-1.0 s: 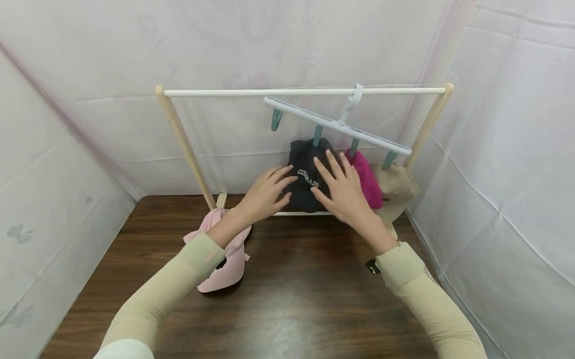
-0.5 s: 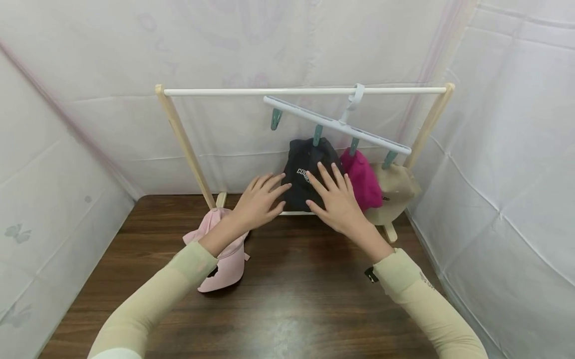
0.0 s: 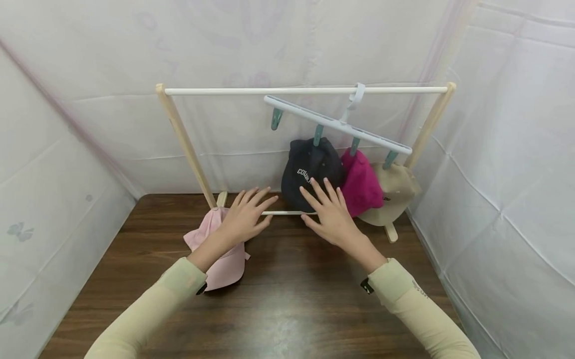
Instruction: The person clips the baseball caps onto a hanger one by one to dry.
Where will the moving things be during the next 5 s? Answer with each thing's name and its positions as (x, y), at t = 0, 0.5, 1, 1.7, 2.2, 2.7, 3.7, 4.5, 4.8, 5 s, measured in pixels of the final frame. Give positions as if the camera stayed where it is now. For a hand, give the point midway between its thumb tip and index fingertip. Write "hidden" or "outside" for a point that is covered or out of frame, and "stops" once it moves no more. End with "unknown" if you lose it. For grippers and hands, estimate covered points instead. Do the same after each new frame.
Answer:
left hand: (267, 207) (263, 215) (258, 225) (245, 235) (233, 242) (223, 254) (211, 269) (210, 268) (207, 260) (204, 254)
right hand: (295, 203) (287, 213) unknown

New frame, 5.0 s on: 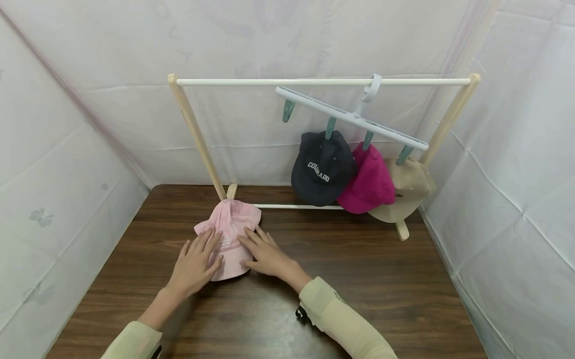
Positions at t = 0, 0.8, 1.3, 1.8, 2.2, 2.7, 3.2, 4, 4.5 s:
light pink baseball cap: (229, 237) (230, 239) (229, 239) (228, 238) (228, 238) (228, 239) (228, 244) (226, 250) (225, 251)
left hand: (213, 246) (206, 227) (203, 219) (205, 213) (202, 212) (196, 212) (203, 219) (205, 217) (209, 214)
right hand: (231, 250) (235, 231) (236, 220) (237, 213) (237, 210) (239, 208) (242, 213) stops

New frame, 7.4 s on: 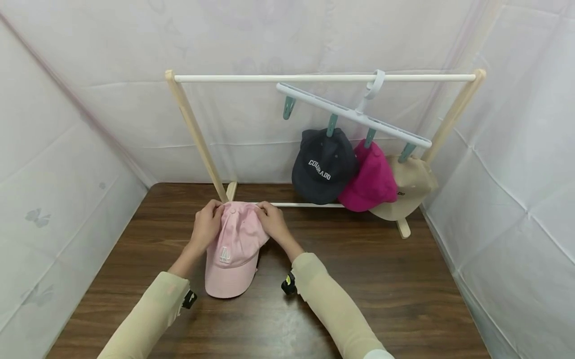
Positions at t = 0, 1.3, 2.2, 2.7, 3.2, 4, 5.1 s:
light pink baseball cap: (234, 248) (247, 226) (258, 214) (265, 207) (267, 205) (274, 203) (279, 192)
left hand: (215, 207) (221, 191) (231, 180) (239, 171) (246, 169) (260, 172) (268, 153)
right hand: (246, 209) (253, 196) (264, 184) (273, 177) (273, 176) (275, 172) (283, 161)

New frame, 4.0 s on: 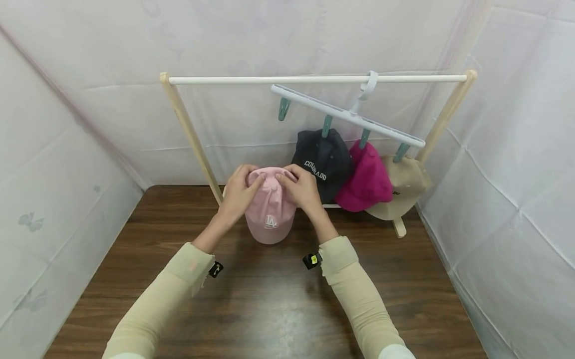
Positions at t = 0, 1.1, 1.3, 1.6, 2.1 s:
light pink baseball cap: (270, 204) (275, 193) (275, 190) (276, 185) (279, 178)
left hand: (256, 173) (264, 154) (266, 152) (266, 145) (264, 137)
right hand: (271, 173) (279, 162) (280, 160) (281, 154) (280, 145)

